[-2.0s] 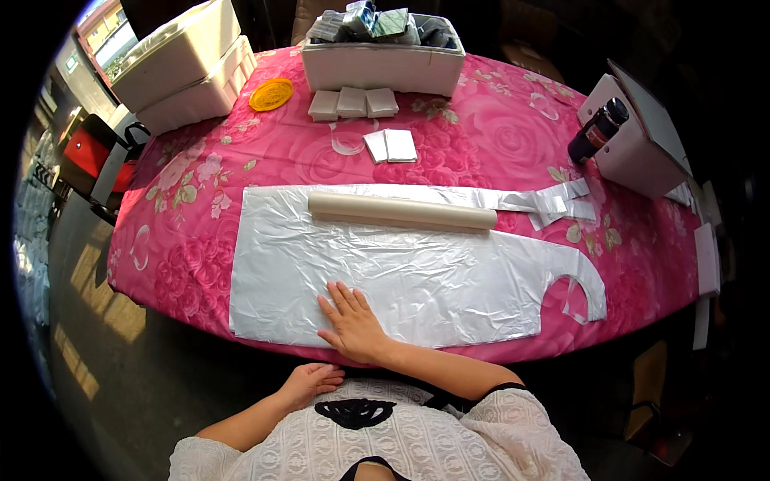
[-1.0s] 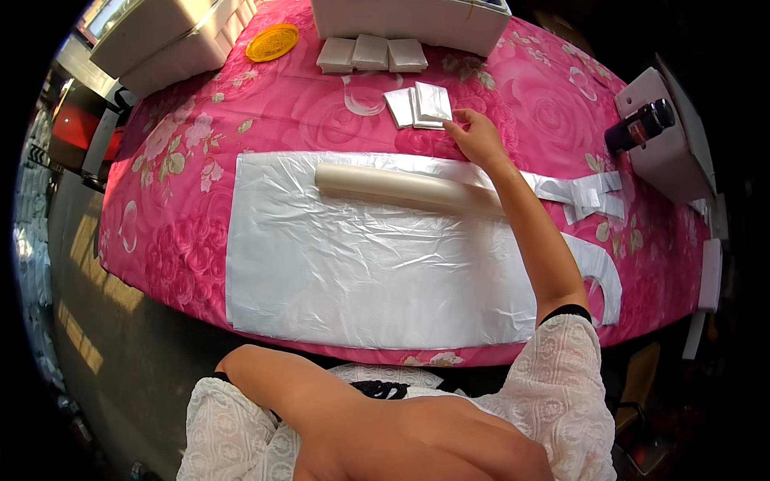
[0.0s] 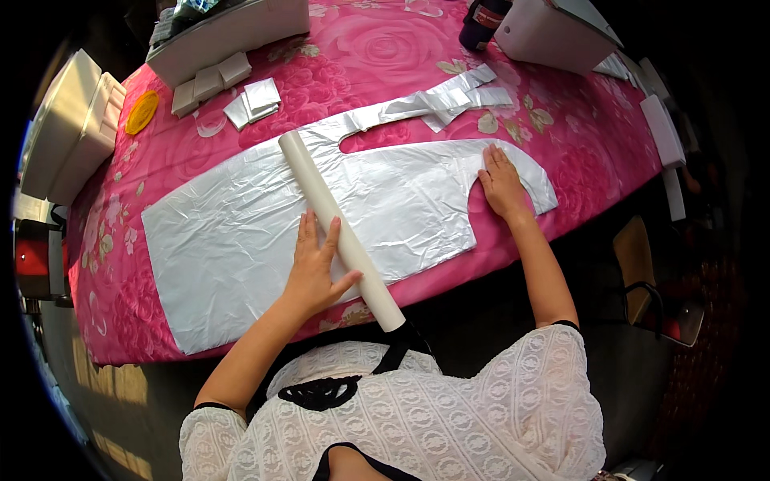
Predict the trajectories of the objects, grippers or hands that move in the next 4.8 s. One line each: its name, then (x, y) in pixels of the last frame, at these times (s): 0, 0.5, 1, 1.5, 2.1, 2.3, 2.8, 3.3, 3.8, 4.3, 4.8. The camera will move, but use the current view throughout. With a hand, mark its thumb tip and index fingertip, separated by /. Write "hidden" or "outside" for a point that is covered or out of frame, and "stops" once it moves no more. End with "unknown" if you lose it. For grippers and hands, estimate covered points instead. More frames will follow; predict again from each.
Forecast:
white plastic pipe: (339, 230) (353, 228) (348, 229) (355, 227) stops
thin white plastic apron: (334, 209) (335, 213) (284, 241) (273, 241) (272, 241) (272, 242) (271, 244) (265, 239) (265, 240) (270, 239) (276, 240)
left hand: (357, 275)/(339, 218) (374, 264)/(354, 216) (233, 281)/(239, 282) (192, 279)/(189, 264) (352, 258)/(336, 217) (353, 258)/(336, 218) (354, 262)/(338, 219) (316, 239)/(284, 196) (241, 243)/(235, 232) (196, 278)/(176, 264) (275, 286)/(254, 248)
right hand: (479, 174)/(485, 151) (453, 190)/(461, 184) (379, 311)/(395, 287) (384, 318)/(400, 311) (382, 308)/(401, 303) (350, 220)/(365, 219) (461, 71)/(447, 66) (273, 173)/(262, 124) (299, 189)/(303, 114) (367, 160)/(351, 129) (481, 89)/(480, 90)

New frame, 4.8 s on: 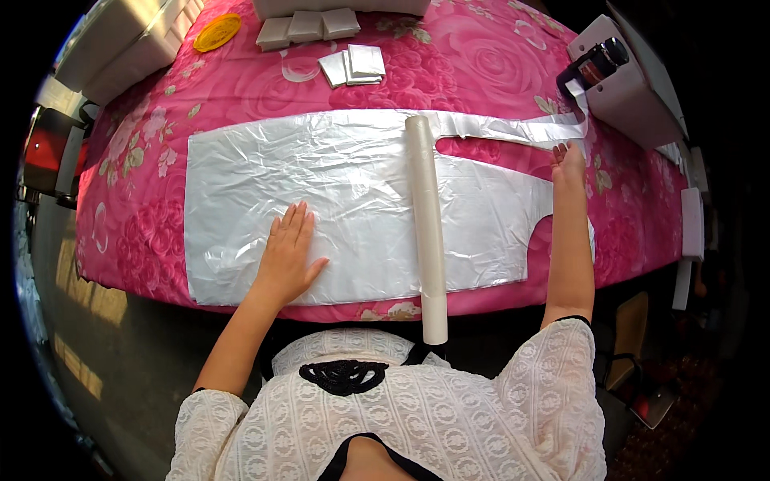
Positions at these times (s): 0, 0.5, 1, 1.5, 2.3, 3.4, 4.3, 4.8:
white plastic pipe: (428, 226) (428, 227) (418, 229) (299, 242) (214, 245) (257, 161) (292, 175) (294, 255)
thin white plastic apron: (313, 207) (301, 211) (295, 213) (284, 224) (209, 224) (257, 145) (289, 153) (302, 221)
left hand: (319, 259)/(311, 215) (261, 284)/(254, 256) (236, 278)/(211, 247) (237, 299)/(217, 270) (249, 328)/(238, 316) (298, 306)/(290, 282) (272, 276)/(307, 270) (287, 313)/(285, 314)
right hand: (563, 136)/(560, 135) (430, 276)/(421, 234) (410, 278)/(399, 236) (294, 334)/(265, 311) (195, 253)/(188, 207) (287, 261)/(284, 235) (282, 288)/(294, 271) (269, 325)/(266, 295)

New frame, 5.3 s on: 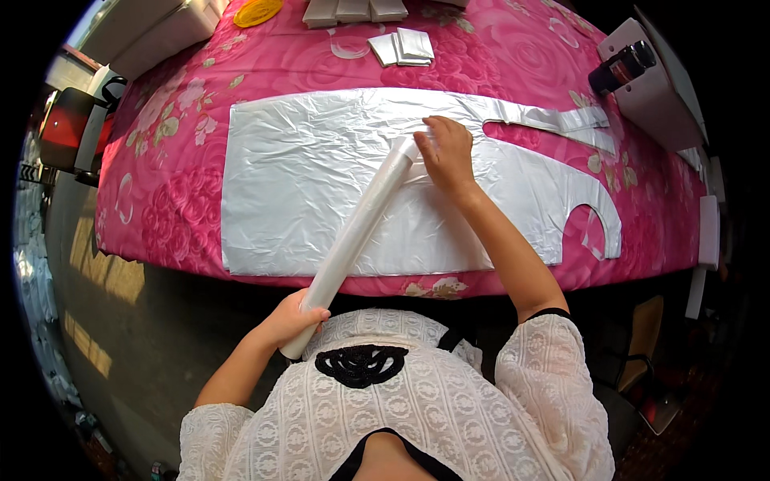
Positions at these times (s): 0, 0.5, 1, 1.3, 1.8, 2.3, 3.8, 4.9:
white plastic pipe: (350, 243) (349, 245) (332, 295) (384, 282) (400, 218) (409, 221) (399, 124) (399, 124)
thin white plastic apron: (367, 210) (366, 219) (469, 163) (439, 175) (408, 183) (407, 184) (397, 213) (394, 190)
left hand: (329, 315)/(327, 305) (328, 317)/(324, 304) (293, 351)/(297, 335) (301, 311)/(304, 282) (391, 302)/(407, 255) (392, 311)/(412, 264) (386, 298)/(405, 282) (413, 252)/(400, 195)
right hand: (404, 145)/(414, 126) (400, 147)/(403, 154) (526, 107)/(526, 112) (488, 106)/(487, 112) (430, 110)/(431, 112) (431, 235)/(417, 204) (412, 260)/(393, 237) (412, 201)/(417, 207)

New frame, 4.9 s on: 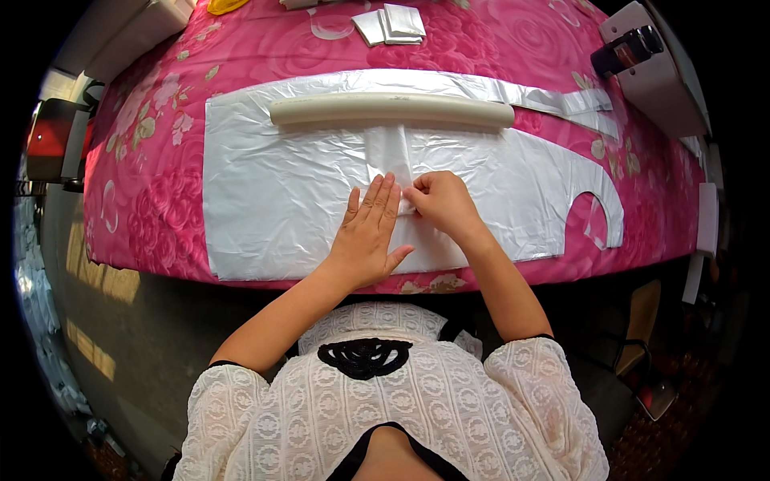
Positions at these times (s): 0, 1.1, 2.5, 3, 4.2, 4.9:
thin white plastic apron: (389, 180) (392, 185) (387, 190) (389, 190) (308, 277) (407, 23)
left hand: (410, 247)/(395, 187) (377, 221)/(383, 211) (373, 206)/(344, 165) (410, 228)/(392, 165) (311, 294)/(315, 289) (324, 266)/(329, 252)
right hand: (408, 191)/(414, 196) (419, 190)/(398, 170) (403, 196)/(411, 200) (405, 197)/(410, 204) (303, 310)/(284, 286) (418, 29)/(427, 25)

